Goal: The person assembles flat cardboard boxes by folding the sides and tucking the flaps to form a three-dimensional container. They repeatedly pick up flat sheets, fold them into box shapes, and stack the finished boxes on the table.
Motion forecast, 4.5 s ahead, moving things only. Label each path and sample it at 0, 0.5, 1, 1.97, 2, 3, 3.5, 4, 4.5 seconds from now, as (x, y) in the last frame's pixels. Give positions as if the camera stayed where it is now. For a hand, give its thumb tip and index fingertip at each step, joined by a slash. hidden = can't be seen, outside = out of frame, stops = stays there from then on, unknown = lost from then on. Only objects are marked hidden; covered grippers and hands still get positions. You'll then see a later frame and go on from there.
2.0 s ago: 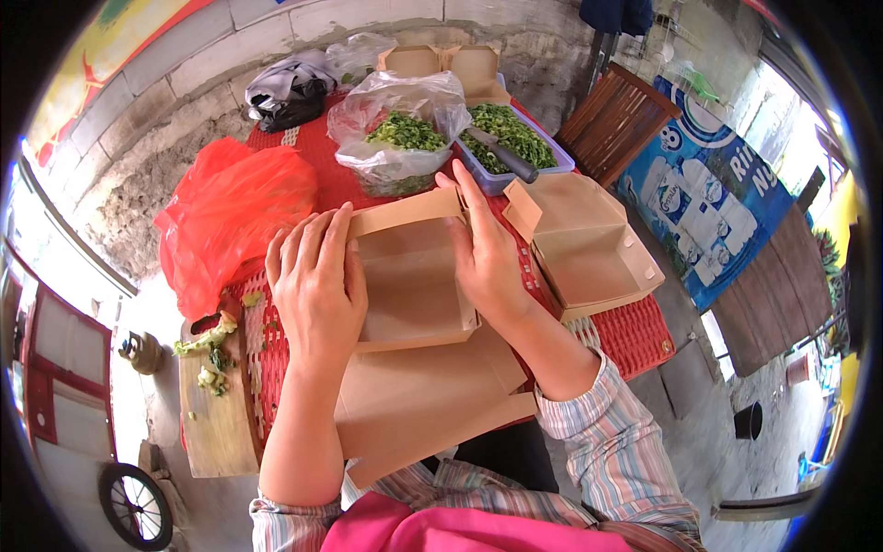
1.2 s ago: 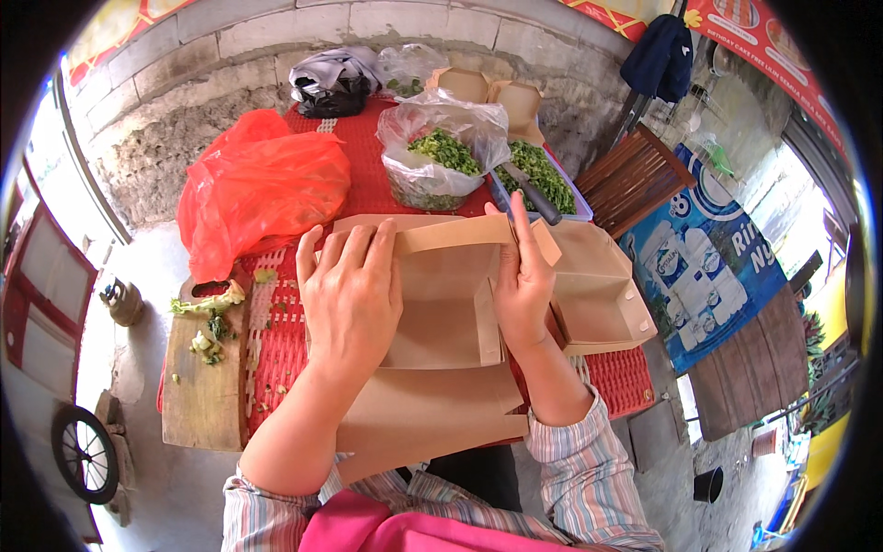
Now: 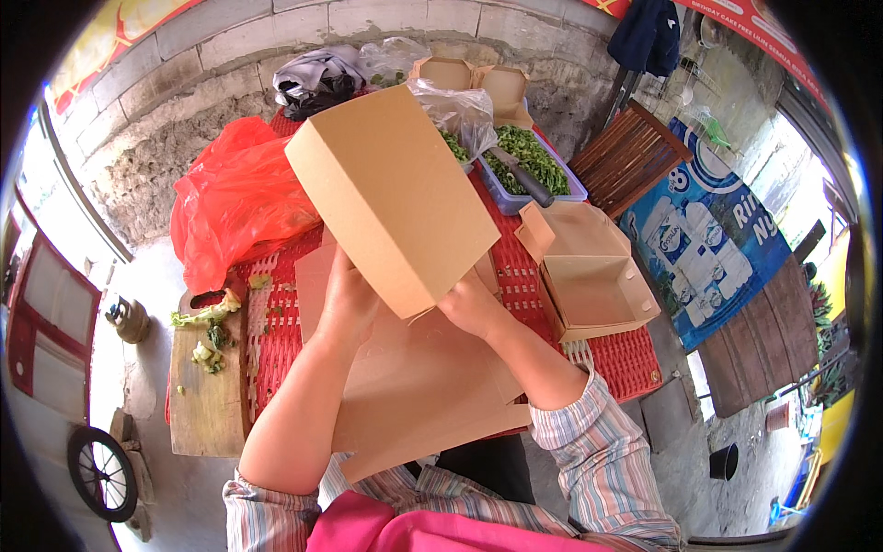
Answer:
brown cardboard food box: (393, 200) (430, 168) (343, 266) (344, 271) (343, 271) (342, 262) (332, 248) (327, 214) (358, 240)
left hand: (389, 247)/(371, 219) (397, 258)/(388, 209) (375, 269)/(386, 248) (359, 261)/(373, 233) (358, 262)/(373, 234) (351, 261)/(373, 237) (404, 259)/(397, 247) (413, 253)/(412, 244) (415, 279)/(416, 263)
right hand: (411, 282)/(417, 247) (457, 230)/(436, 227) (436, 256)/(428, 245) (437, 260)/(432, 252) (437, 261)/(432, 252) (441, 261)/(436, 253) (437, 258)/(433, 252) (437, 252)/(434, 247) (436, 278)/(439, 270)

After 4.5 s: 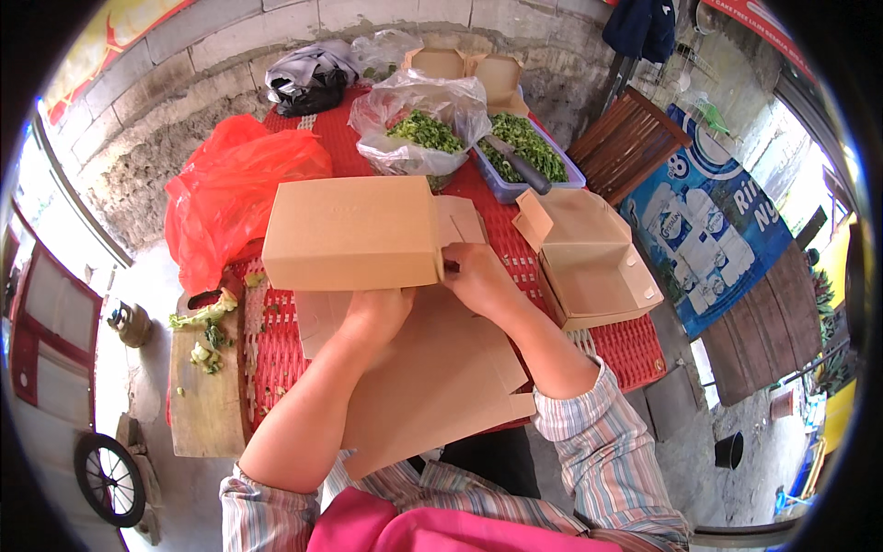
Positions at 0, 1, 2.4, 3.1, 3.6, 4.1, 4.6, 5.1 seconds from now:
brown cardboard food box: (353, 235) (327, 261) (367, 227) (408, 291) (438, 391) (410, 295) stops
left hand: (412, 272)/(412, 256) (374, 266)/(389, 241) (427, 272)/(435, 249) (248, 217)/(257, 190) (420, 291)/(425, 267) (325, 223)/(332, 205) (329, 222)/(339, 214) (315, 222)/(332, 206)
right hand: (433, 271)/(436, 262) (435, 264)/(428, 259) (467, 227)/(470, 196) (489, 197)/(472, 212) (417, 259)/(404, 273) (509, 187)/(452, 182) (492, 199)/(457, 195) (469, 215)/(469, 178)

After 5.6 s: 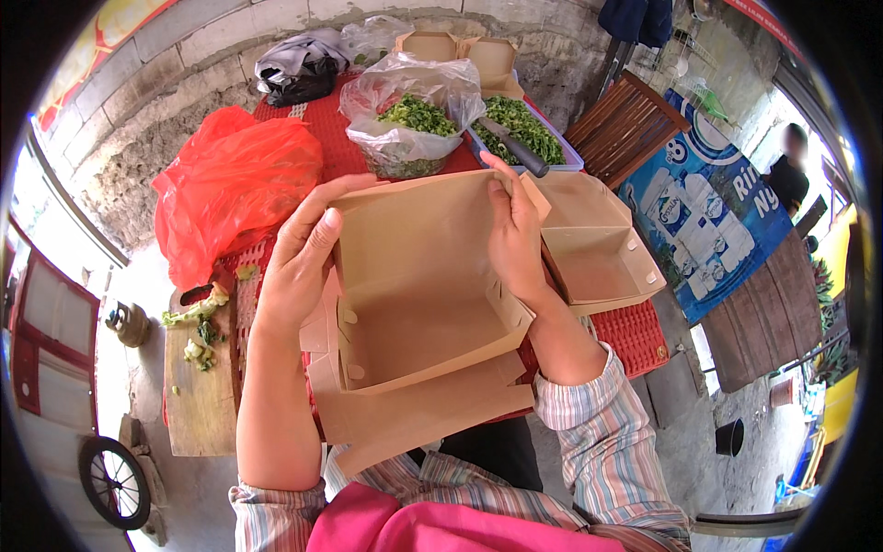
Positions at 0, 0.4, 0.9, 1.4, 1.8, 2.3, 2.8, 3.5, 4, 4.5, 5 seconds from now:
brown cardboard food box: (421, 286) (413, 291) (413, 283) (406, 287) (402, 293) (406, 328) (403, 352) (405, 358) (405, 357) (414, 361) (416, 316)
left hand: (337, 203)/(369, 178) (336, 194)/(341, 178) (331, 203)/(329, 179) (311, 218)/(307, 182) (310, 212)/(300, 187) (355, 232)/(348, 220) (389, 242)/(366, 255) (380, 239)/(376, 238) (391, 235)/(366, 231) (411, 264)/(401, 257) (417, 241)/(410, 227)
right hand: (495, 183)/(487, 155) (485, 189)/(477, 160) (479, 198)/(475, 166) (465, 200)/(459, 166) (461, 204)/(455, 171) (439, 237)/(432, 185) (414, 247)/(410, 190) (400, 253)/(388, 229) (409, 242)/(386, 228) (422, 231)/(398, 230) (436, 222)/(437, 199)

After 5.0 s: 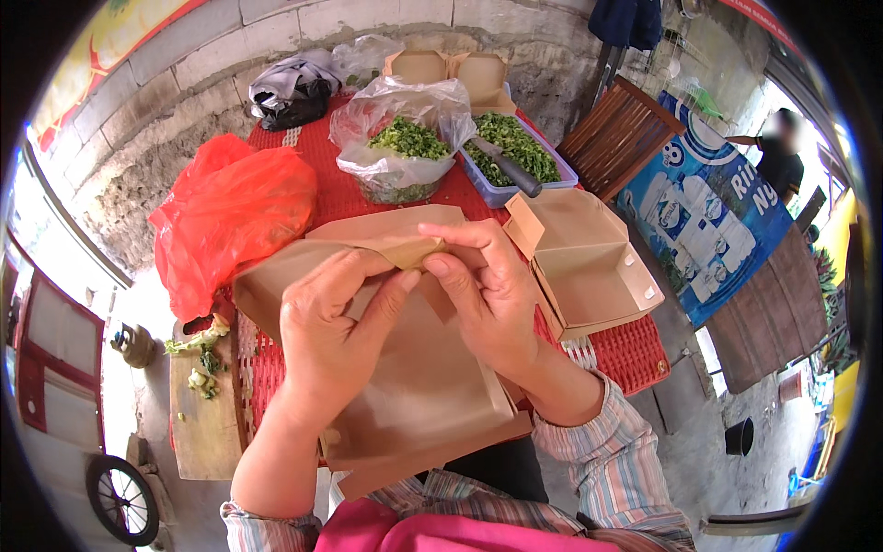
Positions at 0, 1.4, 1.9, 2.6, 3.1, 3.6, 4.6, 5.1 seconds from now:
brown cardboard food box: (407, 352) (353, 306) (381, 336) (391, 341) (393, 344) (396, 349) (395, 349) (397, 314)
left hand: (405, 279)/(398, 265) (400, 270)/(330, 227) (395, 252)/(375, 224) (401, 236)/(395, 233) (414, 240)/(405, 236) (428, 241)/(414, 236) (426, 228)/(418, 229) (317, 234)/(308, 181)
right hand: (424, 259)/(424, 235) (421, 257)/(422, 250) (422, 256)/(425, 250) (424, 251)/(425, 241) (431, 254)/(432, 247) (432, 249)/(437, 235) (420, 254)/(430, 234) (470, 207)/(474, 210)

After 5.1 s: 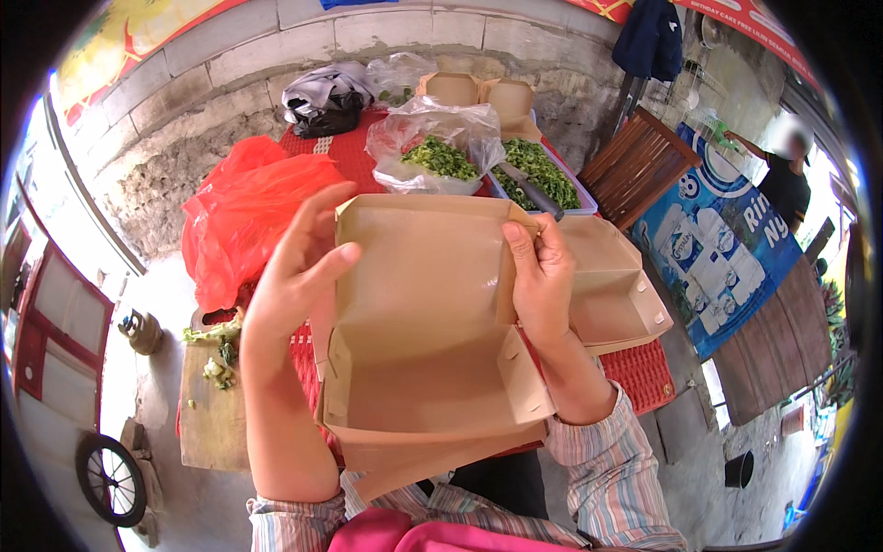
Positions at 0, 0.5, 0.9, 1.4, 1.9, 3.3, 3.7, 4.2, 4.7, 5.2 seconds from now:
brown cardboard food box: (428, 320) (420, 334) (426, 327) (434, 330) (431, 333) (394, 211) (388, 201) (384, 216) (411, 271) (401, 284)
left hand: (360, 237)/(353, 186) (373, 251)/(382, 220) (374, 221)/(399, 226) (384, 234)/(392, 236) (381, 236)/(394, 232) (266, 198)/(304, 194) (294, 206)/(312, 206) (282, 198)/(304, 203) (342, 233)/(340, 219) (335, 237)/(337, 231)
right hand: (501, 226)/(504, 229) (410, 244)/(398, 213) (415, 219)/(410, 211) (414, 229)/(407, 223) (409, 218)/(420, 214) (447, 175)/(427, 150) (451, 159)/(435, 132) (416, 192)/(418, 160) (434, 218)/(421, 202) (409, 228)/(400, 222)

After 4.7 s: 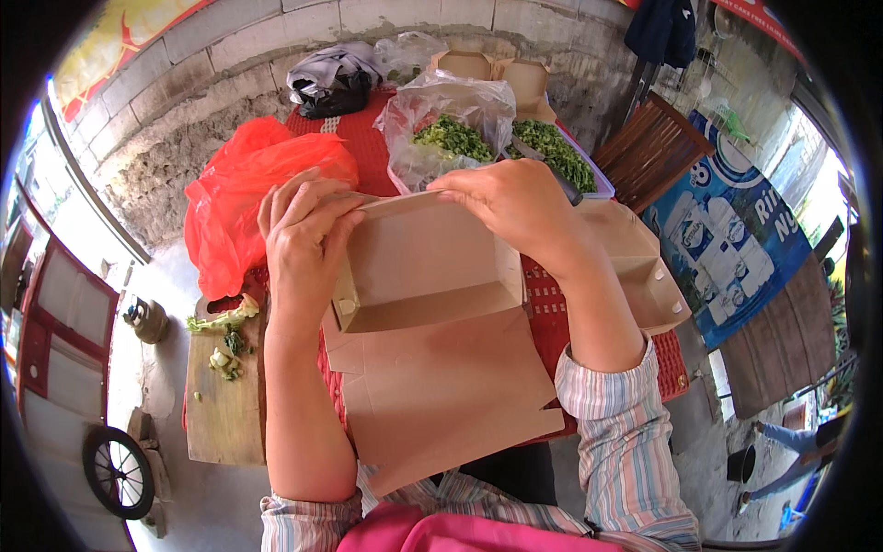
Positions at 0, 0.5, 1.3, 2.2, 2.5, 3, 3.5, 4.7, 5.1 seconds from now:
brown cardboard food box: (425, 255) (416, 269) (644, 241) (625, 278) (613, 274) (619, 288) (609, 269) stops
flat cardboard box blank: (436, 375) (436, 375) (436, 375) (436, 375) (436, 375) (436, 375) (438, 343) (427, 326) (428, 338)
left hand: (351, 216)/(350, 201) (345, 220)/(347, 214) (290, 202)/(301, 190) (322, 200)/(331, 202) (336, 203)/(344, 206) (364, 210)/(366, 214) (388, 241)/(384, 234) (399, 432)/(398, 425) (399, 462)/(401, 447)
right hand: (449, 200)/(435, 183) (424, 210)/(414, 203) (663, 184)/(650, 169) (633, 284)/(620, 252) (623, 296)/(608, 256) (631, 307)/(614, 269) (639, 253)/(621, 221) (465, 422)/(469, 416) (471, 458)/(468, 441)

